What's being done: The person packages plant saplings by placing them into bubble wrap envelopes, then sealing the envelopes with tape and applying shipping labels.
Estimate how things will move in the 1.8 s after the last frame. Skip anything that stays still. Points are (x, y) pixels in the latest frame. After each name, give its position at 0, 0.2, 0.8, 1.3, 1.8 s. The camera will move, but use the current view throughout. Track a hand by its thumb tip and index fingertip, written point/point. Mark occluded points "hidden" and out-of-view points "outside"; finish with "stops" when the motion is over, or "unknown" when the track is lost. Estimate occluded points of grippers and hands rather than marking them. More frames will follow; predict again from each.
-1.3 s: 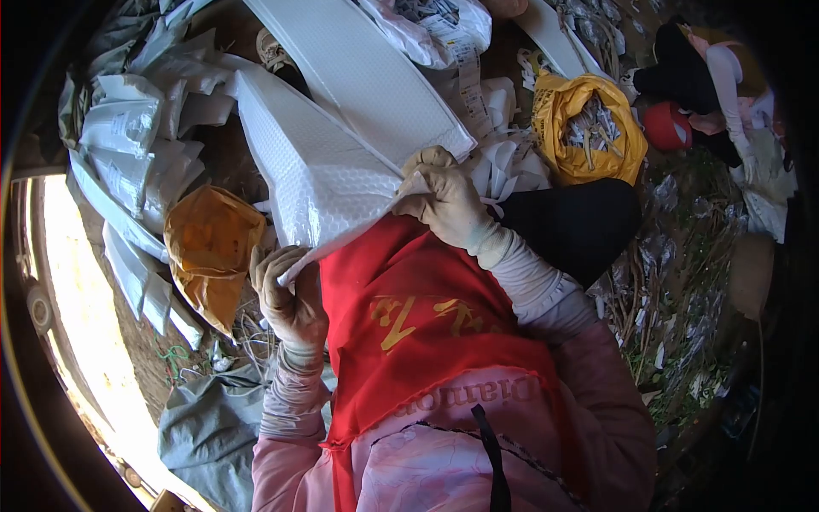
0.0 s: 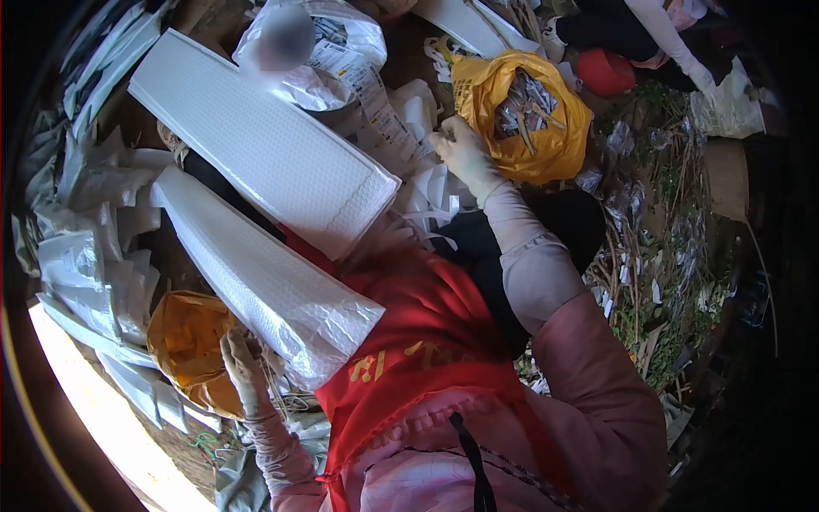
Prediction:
strip of printed shipping labels: (381, 118) (381, 118) (397, 130) (407, 137) (395, 184)
single white shipping label: hidden hidden (444, 170) (456, 191) (648, 244)
left hand: (231, 332)/(246, 328) (229, 291)/(225, 275) (432, 170)/(439, 165) (433, 183)/(447, 187) (390, 282)/(370, 244)
right hand: (427, 145)/(442, 138) (442, 160)/(470, 126) (446, 216)/(479, 147) (488, 230)/(491, 221) (690, 192)/(661, 83)

